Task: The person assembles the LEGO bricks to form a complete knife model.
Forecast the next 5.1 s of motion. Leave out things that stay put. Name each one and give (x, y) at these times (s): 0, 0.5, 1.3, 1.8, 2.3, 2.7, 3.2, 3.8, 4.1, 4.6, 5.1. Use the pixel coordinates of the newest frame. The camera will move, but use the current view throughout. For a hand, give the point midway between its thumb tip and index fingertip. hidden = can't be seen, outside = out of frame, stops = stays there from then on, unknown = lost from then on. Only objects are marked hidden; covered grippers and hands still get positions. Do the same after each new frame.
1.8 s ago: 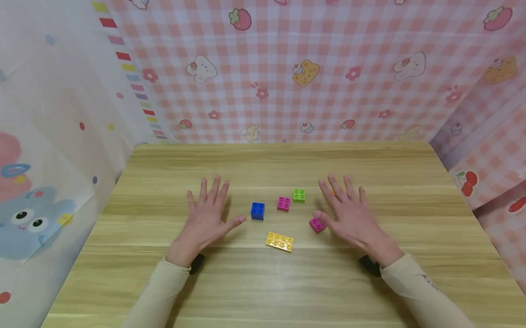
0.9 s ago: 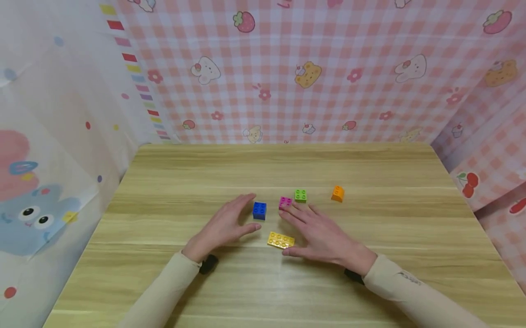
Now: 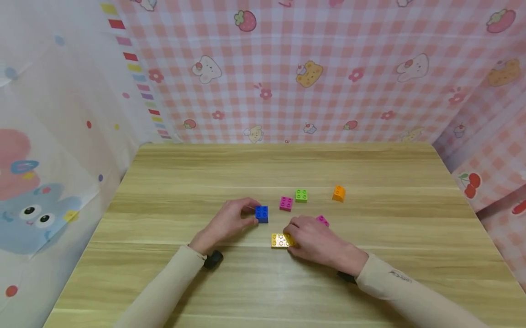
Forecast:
blue square brick: (261, 214) (268, 222) (280, 235) (279, 238) (278, 238) (279, 238) (278, 239) (277, 240) (281, 243) stops
yellow flat rectangular plate: (284, 241) (295, 227) (294, 222) (284, 228) (282, 230) (282, 230) (280, 230) (280, 232) stops
left hand: (259, 212) (265, 220) (275, 231) (273, 231) (272, 231) (273, 227) (271, 229) (272, 231) (275, 234) stops
right hand: (285, 238) (294, 227) (292, 222) (283, 227) (281, 229) (280, 229) (280, 230) (280, 231) (287, 205) (283, 201) (283, 202)

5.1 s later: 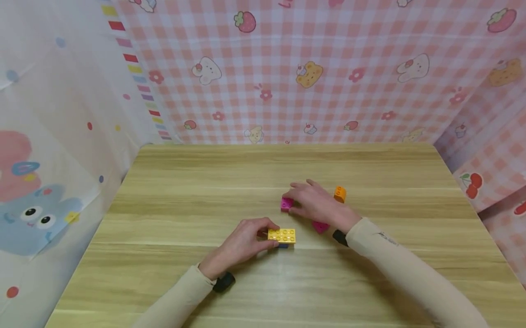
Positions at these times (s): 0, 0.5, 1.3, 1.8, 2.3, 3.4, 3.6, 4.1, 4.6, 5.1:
magenta square brick: (287, 205) (291, 203) (290, 212) (286, 221) (284, 230) (282, 234) stops
right hand: (284, 203) (289, 202) (288, 211) (284, 219) (282, 228) (280, 232) (279, 233) (289, 224) (312, 221) (314, 223)

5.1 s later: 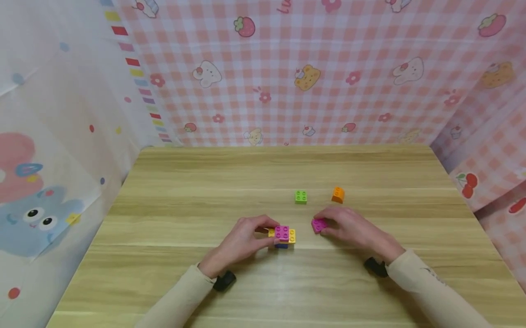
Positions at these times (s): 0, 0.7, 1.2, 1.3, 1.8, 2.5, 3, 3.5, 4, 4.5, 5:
magenta square brick: (320, 224) (312, 222) (306, 221) (304, 221) (296, 222) (287, 225) (282, 229) stops
right hand: (313, 223) (308, 219) (301, 219) (299, 219) (292, 221) (282, 222) (278, 227) (277, 229) (278, 228) (295, 202) (294, 193)

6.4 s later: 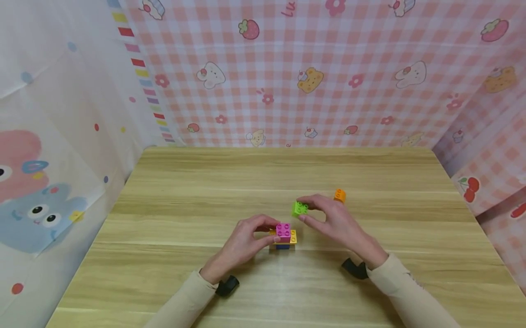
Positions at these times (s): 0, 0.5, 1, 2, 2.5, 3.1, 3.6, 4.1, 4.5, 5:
lime green square brick: (300, 210) (291, 218) (285, 225) stops
right hand: (296, 208) (287, 216) (281, 223) (278, 227) (289, 220) (329, 193) (331, 190) (332, 193) stops

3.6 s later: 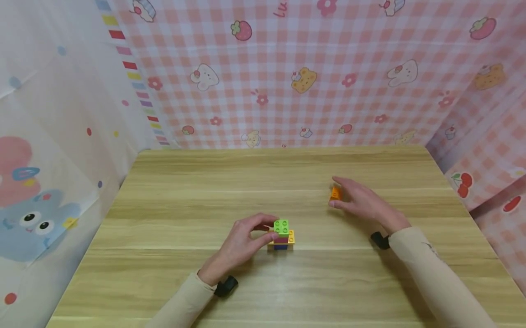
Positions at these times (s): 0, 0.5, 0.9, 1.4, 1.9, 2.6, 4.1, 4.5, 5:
orange curved brick: (335, 194) (334, 194) (333, 195) (330, 197) (322, 202) (305, 210) (280, 223) stops
right hand: (327, 189) (328, 192) (327, 192) (325, 195) (318, 199) (303, 207) (277, 221) stops

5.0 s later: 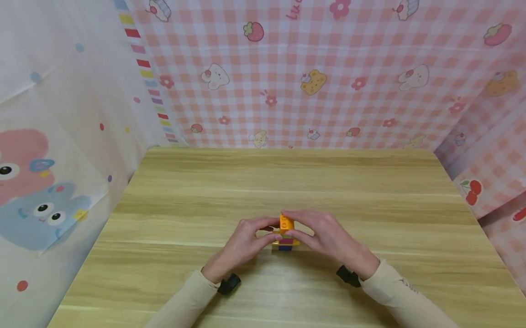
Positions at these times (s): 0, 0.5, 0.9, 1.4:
right hand: (282, 222) (285, 222) (286, 224) (290, 215)

